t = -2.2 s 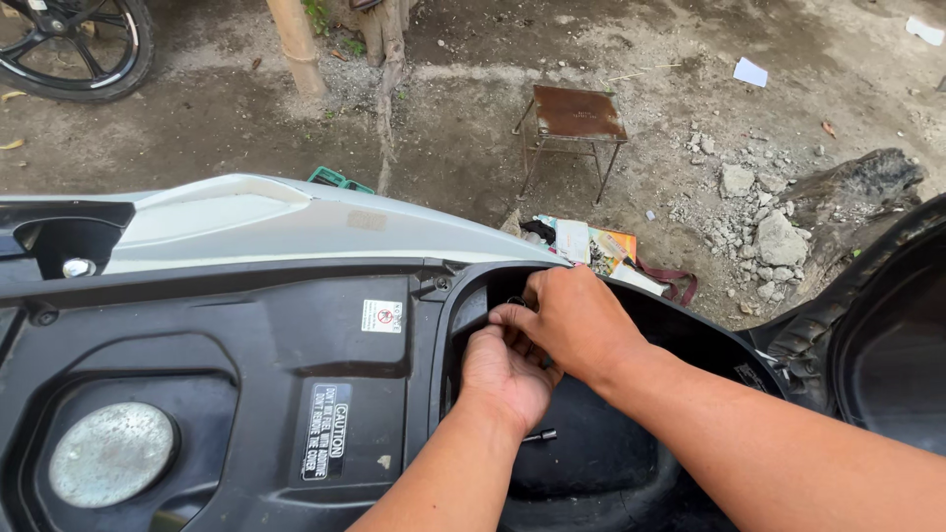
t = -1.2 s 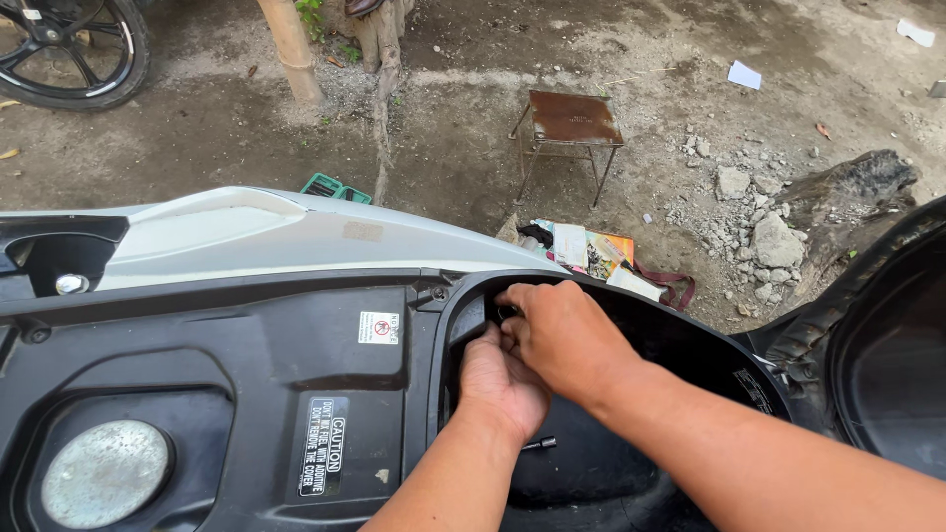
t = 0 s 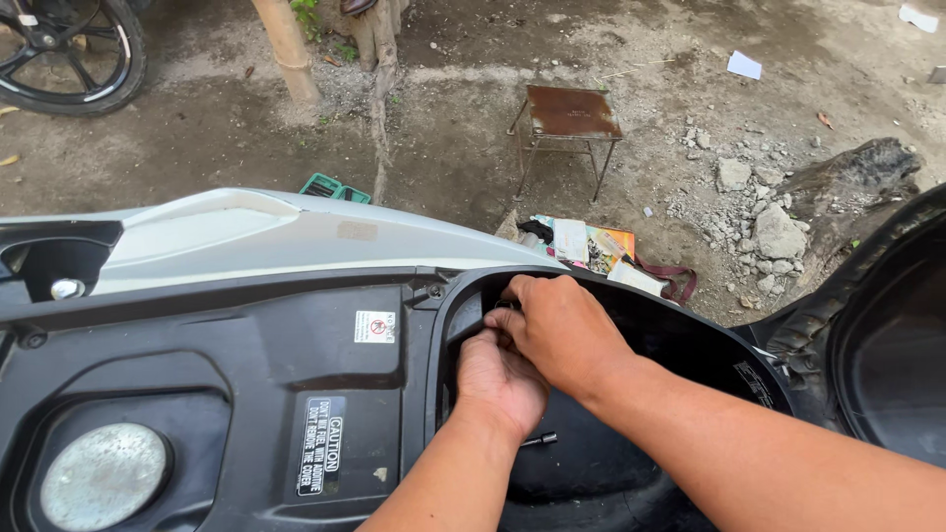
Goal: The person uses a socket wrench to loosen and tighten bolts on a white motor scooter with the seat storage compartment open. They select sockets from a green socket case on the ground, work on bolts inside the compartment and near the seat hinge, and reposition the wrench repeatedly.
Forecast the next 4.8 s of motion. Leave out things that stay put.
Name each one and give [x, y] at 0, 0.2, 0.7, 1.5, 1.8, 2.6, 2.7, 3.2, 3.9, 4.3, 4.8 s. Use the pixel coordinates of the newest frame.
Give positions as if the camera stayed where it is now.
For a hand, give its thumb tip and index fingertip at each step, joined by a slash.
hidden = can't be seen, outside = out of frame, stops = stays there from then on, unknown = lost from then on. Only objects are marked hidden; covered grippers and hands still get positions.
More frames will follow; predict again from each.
right hand: [499, 315]/[510, 305] [512, 321]/[500, 299] [516, 317]/[495, 299] [509, 323]/[487, 305] [526, 324]/[483, 309] [508, 318]/[494, 302] [509, 320]/[496, 302] [517, 324]/[492, 301] [522, 328]/[501, 312] [509, 323]/[496, 304] [510, 319]/[499, 300]

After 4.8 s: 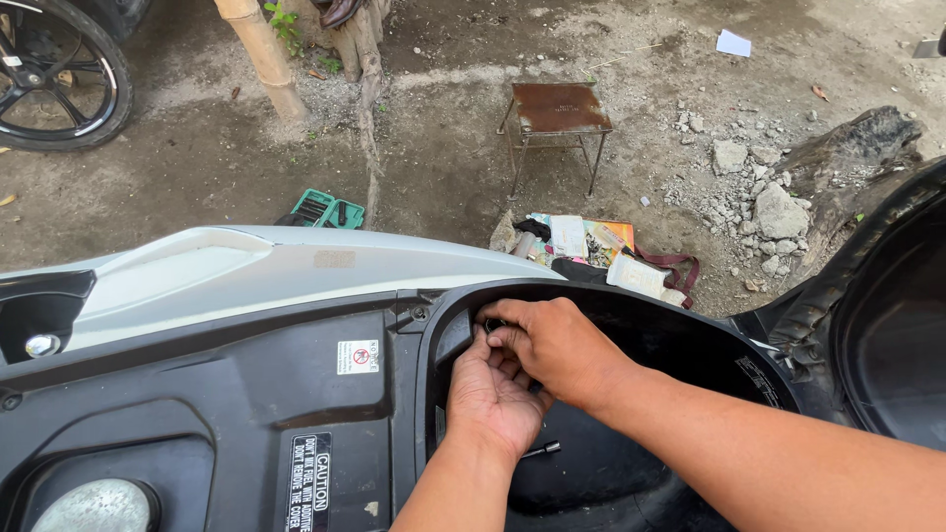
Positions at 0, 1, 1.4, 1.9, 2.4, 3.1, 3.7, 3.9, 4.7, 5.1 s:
black deep socket: [492, 325] [490, 327] [490, 325] [552, 355] [578, 418] [632, 437] [670, 438] [673, 439] [655, 453] [615, 480]
small silver bolt: hidden hidden hidden hidden hidden hidden [482, 407] [482, 407] [527, 452] [554, 479]
left hand: [476, 328]/[510, 332] [475, 326]/[503, 330] [480, 327]/[504, 330] [540, 349]/[560, 355] [585, 402]/[587, 407] [522, 402]/[529, 394] [506, 444]/[502, 433] [529, 527]/[534, 500] [492, 398]/[495, 388] [555, 484]/[567, 418]
right hand: [495, 334]/[484, 314] [496, 334]/[482, 315] [496, 334]/[484, 315] [543, 358]/[559, 349] [571, 452]/[563, 439] [619, 455]/[613, 457] [638, 452]/[644, 449] [634, 454]/[645, 454] [628, 469]/[634, 471] [575, 495]/[582, 503]

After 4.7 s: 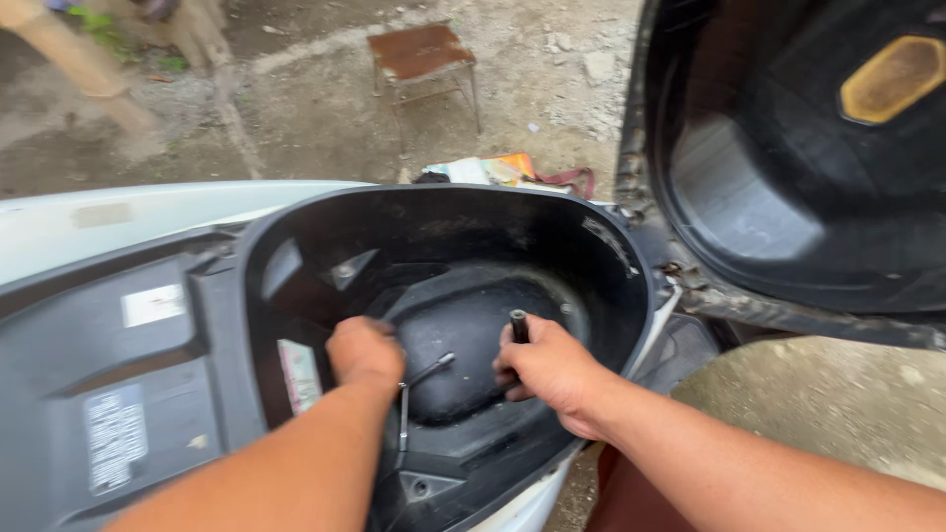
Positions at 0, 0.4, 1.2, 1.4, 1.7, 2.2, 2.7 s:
black deep socket: [520, 331] [470, 358] [445, 400] [439, 408] [428, 426] [428, 433] [447, 421]
small silver bolt: [396, 360] [412, 372] [418, 448] [420, 466] [424, 468] [430, 472] [435, 475]
left hand: [390, 334]/[392, 324] [418, 379]/[420, 317] [374, 457]/[378, 437] [336, 501]/[343, 491] [325, 511]/[334, 500] [344, 496]/[347, 492] [359, 459]/[380, 436]
right hand: [499, 353]/[504, 352] [433, 381]/[449, 389] [421, 452]/[434, 448] [422, 465]/[438, 456] [425, 485]/[443, 464] [423, 498]/[423, 449] [465, 438]/[456, 416]

